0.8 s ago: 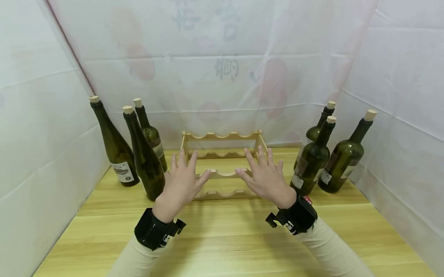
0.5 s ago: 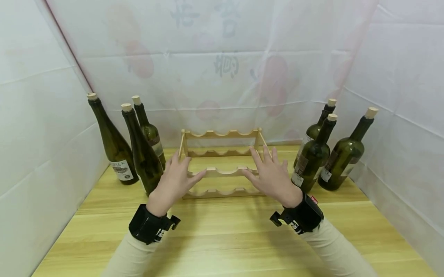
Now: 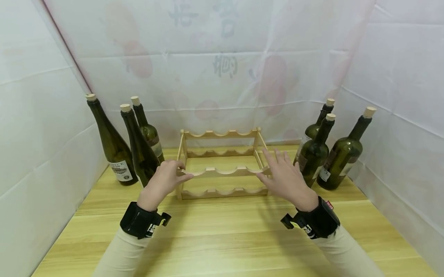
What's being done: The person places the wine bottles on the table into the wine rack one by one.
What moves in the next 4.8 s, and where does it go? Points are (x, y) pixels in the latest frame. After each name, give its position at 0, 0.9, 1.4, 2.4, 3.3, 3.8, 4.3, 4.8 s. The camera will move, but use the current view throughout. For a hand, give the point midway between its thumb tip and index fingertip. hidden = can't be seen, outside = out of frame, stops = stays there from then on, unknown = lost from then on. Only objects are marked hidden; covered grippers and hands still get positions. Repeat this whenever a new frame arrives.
dark green corked wine bottle with brown and grey label: (312, 157) (312, 157) (312, 157) (309, 158) (305, 165) (297, 177) (280, 183) (267, 187)
right hand: (264, 162) (316, 154) (325, 145) (317, 160) (311, 160) (298, 179) (281, 191) (268, 194)

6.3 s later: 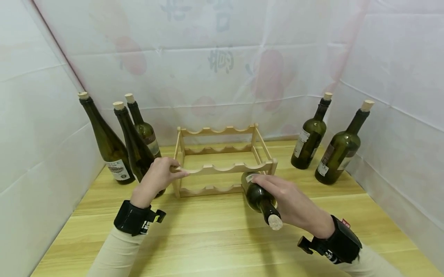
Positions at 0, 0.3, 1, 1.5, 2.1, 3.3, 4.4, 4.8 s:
dark green corked wine bottle with brown and grey label: (259, 195) (256, 196) (252, 193) (249, 189) (251, 185) (251, 183) (251, 179) (249, 174)
right hand: (260, 197) (256, 198) (254, 197) (251, 190) (253, 185) (259, 197) (264, 208) (263, 204)

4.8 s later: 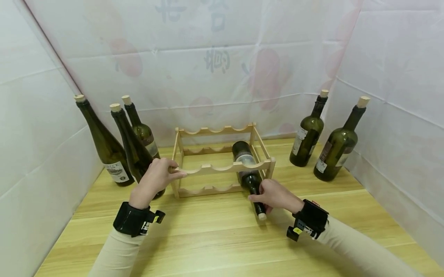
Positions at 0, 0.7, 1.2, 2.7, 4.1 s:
dark green corked wine bottle with brown and grey label: (248, 173) (245, 168) (243, 164) stops
right hand: (262, 202) (256, 195) (255, 190) (264, 183) (324, 119)

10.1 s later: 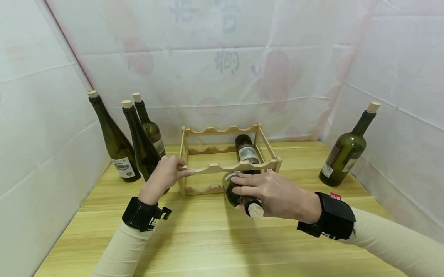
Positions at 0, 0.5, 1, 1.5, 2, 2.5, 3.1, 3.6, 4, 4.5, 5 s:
dark green corked wine bottle with white and dark label: (237, 192) (234, 195) (232, 196) (231, 195) (229, 187) stops
right hand: (246, 195) (243, 204) (237, 204) (232, 215) (232, 209) (234, 209) (232, 195) (242, 214) (236, 215) stops

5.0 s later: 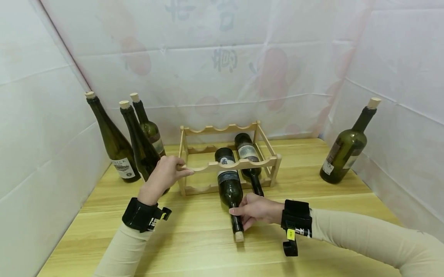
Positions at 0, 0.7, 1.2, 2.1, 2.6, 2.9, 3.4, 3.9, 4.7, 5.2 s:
dark green corked wine bottle with white and dark label: (230, 185) (227, 173) (225, 168) stops
right hand: (236, 215) (233, 200) (231, 191) (231, 195) (231, 197) (234, 200) (242, 195) (264, 181) (347, 148) (377, 147)

